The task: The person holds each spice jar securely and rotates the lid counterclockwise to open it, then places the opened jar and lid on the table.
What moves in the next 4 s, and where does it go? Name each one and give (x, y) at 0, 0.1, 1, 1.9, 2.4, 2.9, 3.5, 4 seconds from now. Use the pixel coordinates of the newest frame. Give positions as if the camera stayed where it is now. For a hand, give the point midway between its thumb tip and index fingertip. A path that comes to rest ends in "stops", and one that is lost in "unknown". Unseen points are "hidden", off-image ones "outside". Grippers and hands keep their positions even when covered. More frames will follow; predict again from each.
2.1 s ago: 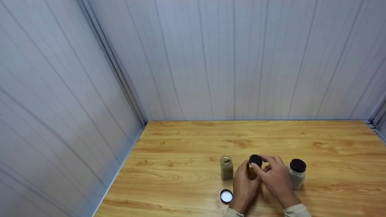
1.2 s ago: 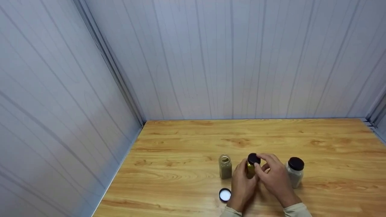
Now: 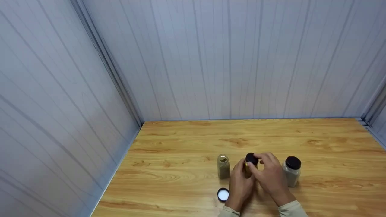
small black jar lid: (252, 159) (252, 158) (252, 158) (252, 158) (252, 159) (253, 158) (256, 157) (262, 158)
right hand: (249, 159) (250, 159) (250, 159) (250, 158) (250, 158) (251, 157) (254, 156) (260, 158)

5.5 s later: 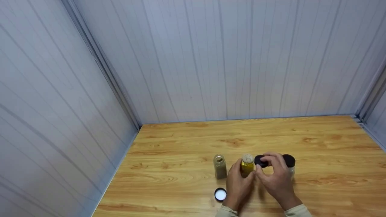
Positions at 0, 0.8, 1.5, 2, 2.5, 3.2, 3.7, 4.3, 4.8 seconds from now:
small black jar lid: (261, 161) (262, 165) (261, 171) (261, 174) (259, 177) (258, 182) (258, 188) (257, 192) (256, 193)
right hand: (258, 162) (260, 163) (257, 169) (256, 173) (255, 175) (252, 178) (252, 185) (247, 189) (248, 191)

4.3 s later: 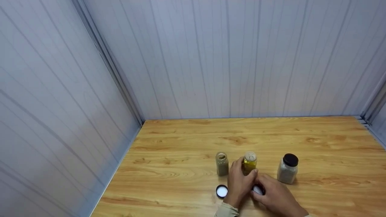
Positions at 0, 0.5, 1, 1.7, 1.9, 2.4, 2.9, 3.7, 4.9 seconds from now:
left hand: (249, 161) (249, 161) (248, 162) (247, 165) (247, 167) (254, 170) (271, 174) (279, 172) (284, 166)
right hand: (249, 187) (249, 188) (249, 188) (253, 184) (258, 181) (273, 176) (291, 165) (289, 157) (287, 156)

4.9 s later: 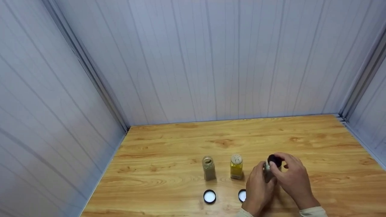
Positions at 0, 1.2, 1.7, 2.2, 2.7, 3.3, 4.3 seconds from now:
larger black jar lid: (274, 160) (274, 161) (275, 160) (274, 160) (275, 160) (279, 159) (286, 170)
right hand: (271, 157) (269, 158) (270, 158) (269, 157) (270, 158) (274, 157) (280, 167)

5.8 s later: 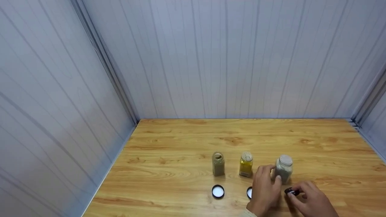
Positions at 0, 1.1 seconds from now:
larger black jar lid: (292, 192) (294, 201)
right hand: (288, 193) (291, 201)

